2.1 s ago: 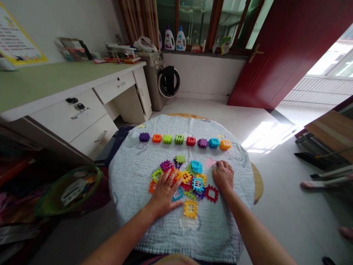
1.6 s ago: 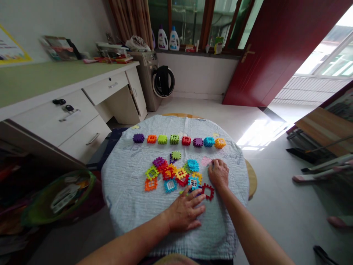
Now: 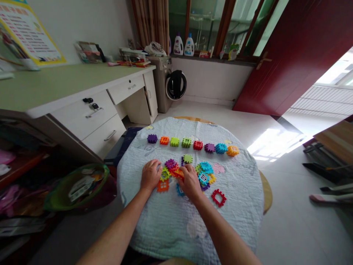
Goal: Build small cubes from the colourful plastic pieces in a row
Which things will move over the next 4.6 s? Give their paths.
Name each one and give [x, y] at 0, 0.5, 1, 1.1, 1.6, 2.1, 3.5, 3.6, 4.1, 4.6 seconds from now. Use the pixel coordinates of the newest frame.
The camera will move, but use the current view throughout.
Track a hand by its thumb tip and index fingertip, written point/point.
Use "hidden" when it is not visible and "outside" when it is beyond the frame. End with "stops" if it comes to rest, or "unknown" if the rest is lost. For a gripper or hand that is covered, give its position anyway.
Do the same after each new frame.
yellow window tile: hidden hidden hidden [180, 179] [190, 178] [189, 177] [204, 169] [218, 165] [237, 148] [234, 149]
right hand: [178, 178]/[178, 171] [177, 181]/[177, 173] [178, 182]/[174, 169] [184, 178]/[181, 167] [193, 174]/[189, 172] [190, 185]/[189, 173] [202, 176]/[203, 166] [215, 170]/[215, 161] [236, 153]/[235, 145] [236, 153]/[233, 144]

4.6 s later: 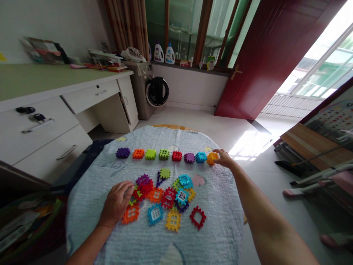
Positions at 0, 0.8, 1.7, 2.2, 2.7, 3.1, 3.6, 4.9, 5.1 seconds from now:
blue window tile: [183, 196] [182, 197] [195, 195] [202, 194] [203, 190] [203, 191] [206, 171] [202, 156] [202, 156]
blue frame tile: [185, 180] [185, 180] [185, 181] [189, 173] [201, 157] [201, 157] [201, 157] hidden hidden
right hand: [215, 161]/[213, 152] [184, 205]/[183, 193] [191, 187]/[188, 176] [190, 180]/[188, 169] [204, 196]/[203, 186] [202, 197]/[204, 187] [205, 178]/[204, 167] [205, 190]/[203, 181] [204, 193]/[204, 186]

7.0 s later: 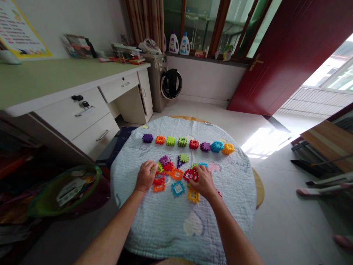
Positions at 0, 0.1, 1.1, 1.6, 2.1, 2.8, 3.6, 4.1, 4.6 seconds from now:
red frame tile: [213, 195] [213, 195] [213, 195] [218, 190] [217, 191] [217, 176] [217, 174] [200, 145] [193, 142]
red frame tile: [192, 175] [202, 172] [218, 177] [218, 177] [218, 177] [218, 177] [217, 175] [200, 146] [193, 143]
right hand: [192, 179]/[192, 170] [200, 176]/[200, 168] [213, 198]/[213, 189] [220, 188]/[219, 181] [216, 194]/[217, 186] [215, 178]/[218, 173] [215, 177]/[217, 171] [199, 151]/[200, 144] [194, 146]/[195, 140]

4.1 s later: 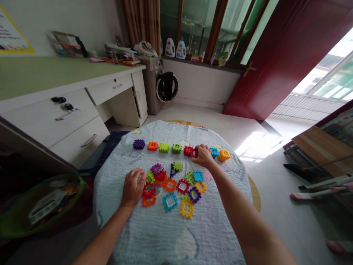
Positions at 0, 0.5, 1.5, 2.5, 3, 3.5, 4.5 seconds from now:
solid blue tile: [199, 176] [199, 176] [199, 176] [211, 178] [212, 183] stops
red frame tile: [195, 152] [188, 148] stops
red frame tile: [195, 154] [188, 149] hidden hidden hidden hidden hidden
right hand: [194, 159]/[195, 151] [188, 153]/[189, 147] [212, 185]/[209, 181] [215, 177]/[211, 174] [192, 190]/[192, 183] [169, 203]/[166, 202] [174, 209]/[176, 195]

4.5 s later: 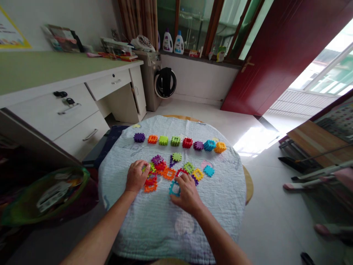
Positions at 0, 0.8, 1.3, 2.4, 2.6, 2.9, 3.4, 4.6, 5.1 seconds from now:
solid blue tile: [208, 171] [208, 170] [212, 160] [209, 145] hidden hidden hidden hidden hidden
blue arched window tile: [175, 188] [209, 169] [212, 158] [209, 144] stops
right hand: [174, 193]/[176, 182] [207, 173]/[209, 164] [211, 163]/[211, 154] [214, 149]/[209, 138] [214, 148]/[209, 140] [215, 147]/[212, 136] [212, 173]/[209, 170] stops

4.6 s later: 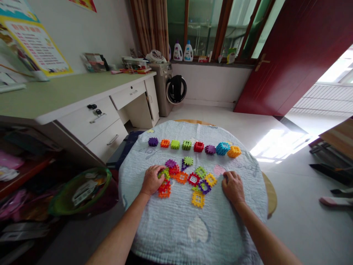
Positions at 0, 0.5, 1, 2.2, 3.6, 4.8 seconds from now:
solid green tile: [189, 160] [189, 160] [190, 161] hidden [202, 171] [188, 142]
left hand: [163, 175]/[166, 170] [160, 171]/[162, 168] [187, 167]/[191, 159] [200, 176]/[206, 172] [197, 175]/[202, 171] [184, 148]/[186, 142]
right hand: [225, 178]/[223, 175] [225, 178]/[223, 175] [225, 179]/[223, 176] [225, 179]/[223, 176] [225, 179]/[222, 175] [216, 178]/[217, 167]

